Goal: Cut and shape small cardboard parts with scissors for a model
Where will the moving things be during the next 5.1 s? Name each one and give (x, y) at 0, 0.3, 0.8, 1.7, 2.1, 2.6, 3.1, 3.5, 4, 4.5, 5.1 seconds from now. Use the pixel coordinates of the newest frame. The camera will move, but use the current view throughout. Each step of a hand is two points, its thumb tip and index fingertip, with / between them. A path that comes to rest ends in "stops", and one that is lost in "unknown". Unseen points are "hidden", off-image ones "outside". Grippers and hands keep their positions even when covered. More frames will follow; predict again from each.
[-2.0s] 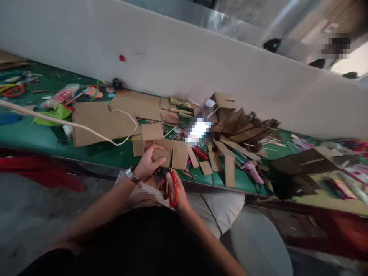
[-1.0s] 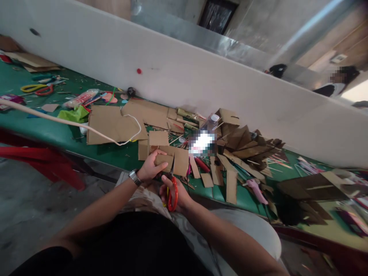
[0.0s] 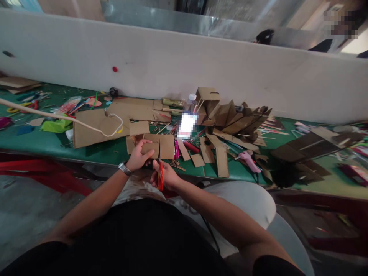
red and yellow handled scissors: (160, 172) (160, 173) (161, 173) (161, 172) (163, 172) (166, 165) (160, 170) stops
left hand: (155, 150)/(151, 144) (154, 149)/(151, 144) (155, 150)/(151, 145) (154, 149)/(148, 134) (154, 149)/(149, 136) (152, 147)/(146, 134) (151, 147)/(144, 132) (150, 145)/(143, 132) (151, 146)/(147, 139) (152, 146)/(147, 140) (150, 146)/(146, 137)
right hand: (152, 158)/(153, 167) (147, 162)/(150, 167) (152, 159)/(151, 167) (149, 161)/(150, 166) (156, 161)/(151, 165) (166, 157)/(156, 159) (156, 164)/(154, 165) (157, 167)/(153, 168) (156, 167)/(154, 166) (157, 164)/(156, 168) (155, 165)/(156, 167)

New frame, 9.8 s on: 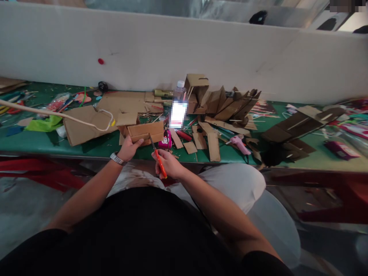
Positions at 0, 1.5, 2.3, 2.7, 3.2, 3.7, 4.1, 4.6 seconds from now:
left hand: (143, 139)/(138, 130) (144, 139)/(143, 132) (145, 142)/(146, 135) (145, 142)/(144, 133) (146, 142)/(144, 134) (145, 141)/(142, 133) (145, 142)/(143, 133) (144, 140)/(141, 130)
right hand: (149, 151)/(153, 158) (148, 155)/(154, 157) (147, 158)/(155, 162) (148, 155)/(155, 161) (147, 159)/(157, 162) (148, 154)/(156, 158) (144, 163)/(154, 166) (151, 166)/(152, 163)

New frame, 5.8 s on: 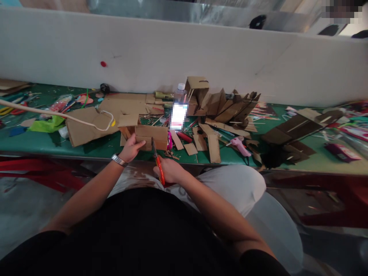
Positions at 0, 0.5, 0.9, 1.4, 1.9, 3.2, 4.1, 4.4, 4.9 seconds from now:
left hand: (146, 141)/(144, 132) (144, 139)/(141, 130) (142, 137)/(139, 130) (146, 144)/(142, 135) (147, 147)/(145, 138) (148, 149)/(146, 141) (147, 146)/(145, 138) (144, 141)/(142, 135) (147, 146)/(146, 139)
right hand: (155, 170)/(159, 173) (154, 176)/(152, 177) (153, 173)/(147, 166) (155, 170)/(149, 167) (151, 167)/(151, 162) unknown

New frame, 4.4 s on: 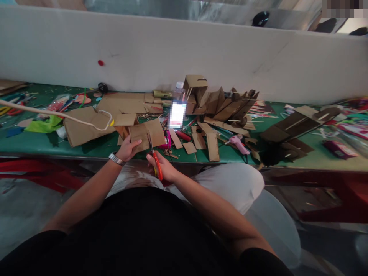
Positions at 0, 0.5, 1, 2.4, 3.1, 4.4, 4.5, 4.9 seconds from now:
red and yellow handled scissors: (156, 159) (158, 160) (156, 159) (156, 159) (156, 158) (173, 145) (171, 147) (169, 151)
folded cardboard piece with slits: (147, 136) (151, 141) (150, 139) (150, 138) (150, 138) (143, 131) (143, 134) (155, 144)
left hand: (143, 140)/(141, 134) (146, 145)/(145, 138) (144, 144)/(144, 137) (144, 144)/(143, 136) (143, 143)/(143, 135) (146, 141)/(144, 133) (149, 143)/(147, 137) (151, 152)/(148, 149)
right hand: (144, 155)/(149, 159) (147, 152)/(151, 157) (146, 152)/(150, 155) (148, 152)/(150, 155) (148, 152)/(151, 153) (160, 146)/(166, 144) (157, 148)/(164, 144) (152, 150)/(161, 140)

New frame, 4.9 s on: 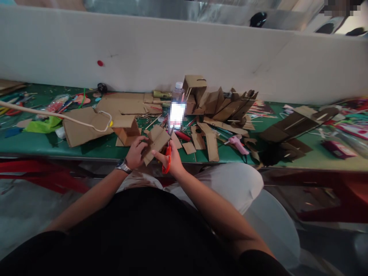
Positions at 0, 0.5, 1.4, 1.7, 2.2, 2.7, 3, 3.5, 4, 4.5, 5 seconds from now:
red and yellow handled scissors: (168, 151) (171, 151) (165, 155) (166, 155) (175, 145) (174, 145) (174, 145) (174, 145) (170, 146) (162, 146) (163, 148)
folded cardboard piece with slits: (155, 144) (160, 142) (145, 150) (143, 153) (150, 145) (152, 146) (154, 148) (153, 149) (154, 150) (151, 152) (150, 152)
left hand: (150, 153)/(147, 149) (150, 158)/(148, 150) (141, 142)/(146, 142) (140, 139)/(141, 140) (142, 141)/(137, 130) (144, 145)/(142, 132) (145, 147)/(145, 134) stops
right hand: (151, 150)/(160, 141) (159, 149)/(164, 138) (159, 156)/(155, 147) (164, 157)/(157, 148) (162, 144)/(168, 139) (161, 144)/(169, 138) (160, 145)/(170, 137) (161, 146)/(170, 139) (159, 147)/(167, 137) (157, 152)/(160, 141) (156, 150)/(161, 140)

